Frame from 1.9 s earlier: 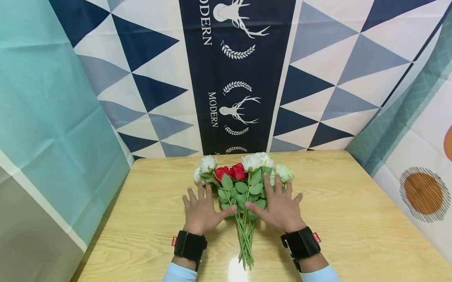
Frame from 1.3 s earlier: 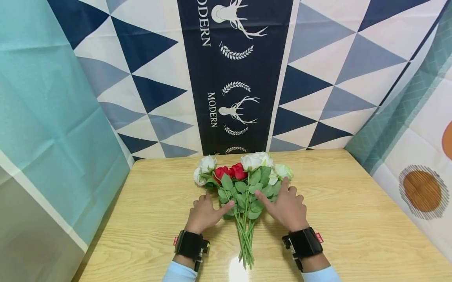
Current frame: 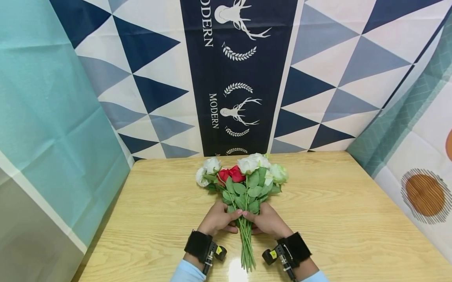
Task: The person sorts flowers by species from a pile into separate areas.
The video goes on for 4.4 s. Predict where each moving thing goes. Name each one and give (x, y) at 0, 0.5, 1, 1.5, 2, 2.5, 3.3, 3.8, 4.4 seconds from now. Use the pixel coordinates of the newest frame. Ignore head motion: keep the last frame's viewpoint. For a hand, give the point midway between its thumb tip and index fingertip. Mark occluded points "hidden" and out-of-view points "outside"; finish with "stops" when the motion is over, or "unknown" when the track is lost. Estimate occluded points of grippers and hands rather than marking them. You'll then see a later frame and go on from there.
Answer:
bunch of mixed artificial flowers: (242, 190) (239, 190) (216, 189) (196, 188) (193, 187) (194, 186) (184, 189) (174, 188) (174, 187)
left hand: (247, 214) (246, 212) (223, 210) (202, 209) (211, 214) (206, 214) (195, 218) (183, 214) (178, 215)
right hand: (251, 211) (248, 212) (227, 211) (207, 211) (205, 209) (206, 211) (223, 200) (234, 197) (238, 196)

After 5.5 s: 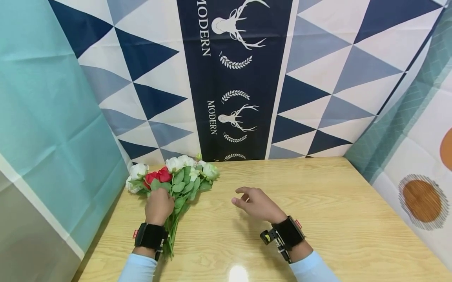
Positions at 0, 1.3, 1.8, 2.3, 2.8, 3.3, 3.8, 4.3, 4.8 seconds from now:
white rose: (169, 182) (232, 170) (238, 173) (240, 175) (239, 173) (235, 169) (233, 170) (244, 168) (266, 165)
left hand: (179, 201) (239, 184) (245, 189) (245, 186) (247, 186) (245, 184) (245, 183) (237, 180) (200, 175)
right hand: (241, 196) (244, 174) (245, 175) (246, 177) (246, 176) (250, 177) (244, 190) (254, 185) (274, 183)

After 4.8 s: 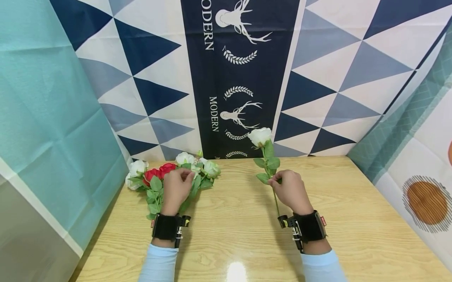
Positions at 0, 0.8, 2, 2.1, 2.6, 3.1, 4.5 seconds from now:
white rose: (269, 164) (285, 174) (287, 181) (288, 180) (291, 184) stops
white rose: (143, 179) (143, 179) (144, 179) (144, 179) (143, 177) (142, 175) (182, 162)
left hand: (201, 173) (159, 190) (162, 195) (163, 195) (161, 194) (158, 190) (196, 171)
right hand: (278, 182) (298, 191) (302, 198) (302, 198) (302, 196) (303, 192) (284, 173)

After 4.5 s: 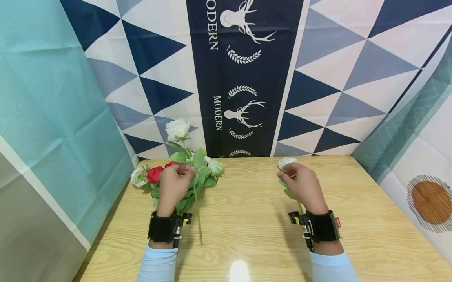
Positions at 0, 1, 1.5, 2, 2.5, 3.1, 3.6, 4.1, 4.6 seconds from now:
white rose: (187, 161) (244, 176) (245, 174) (247, 172) (249, 170) (247, 170) (242, 167) (246, 169) (265, 165)
left hand: (200, 170) (256, 189) (257, 189) (257, 188) (257, 184) (255, 181) (256, 184) (259, 186) (232, 171)
right hand: (287, 172) (254, 174) (255, 175) (256, 175) (257, 176) (255, 179) (254, 178) (256, 178) (275, 169)

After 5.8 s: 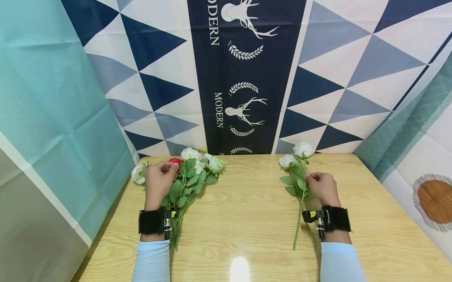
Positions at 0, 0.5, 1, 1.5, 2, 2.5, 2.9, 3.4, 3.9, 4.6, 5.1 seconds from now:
white rose: (187, 170) (187, 170) (187, 170) (187, 170) (187, 170) (187, 170) (188, 170) (188, 170) (188, 162) (192, 152) (215, 155)
left hand: (184, 166) (184, 166) (185, 167) (185, 168) (180, 180) (190, 180) (192, 180) (191, 180) (191, 168) (196, 158) (219, 163)
right hand: (314, 176) (314, 184) (314, 181) (309, 183) (312, 184) (313, 179) (313, 176) (312, 174) (312, 172) (306, 166) (261, 176)

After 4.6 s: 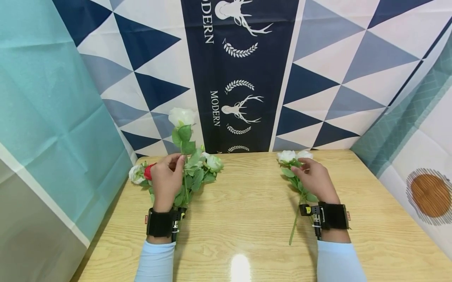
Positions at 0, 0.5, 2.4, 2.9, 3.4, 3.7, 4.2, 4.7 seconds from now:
white rose: (184, 149) (207, 151) (225, 167) (226, 168) (233, 149) (259, 141) (296, 151) (298, 166)
left hand: (191, 156) (214, 161) (231, 174) (231, 174) (222, 167) (207, 164) (193, 171) (194, 171)
right hand: (302, 163) (257, 173) (236, 185) (234, 184) (245, 180) (267, 170) (304, 173) (313, 186)

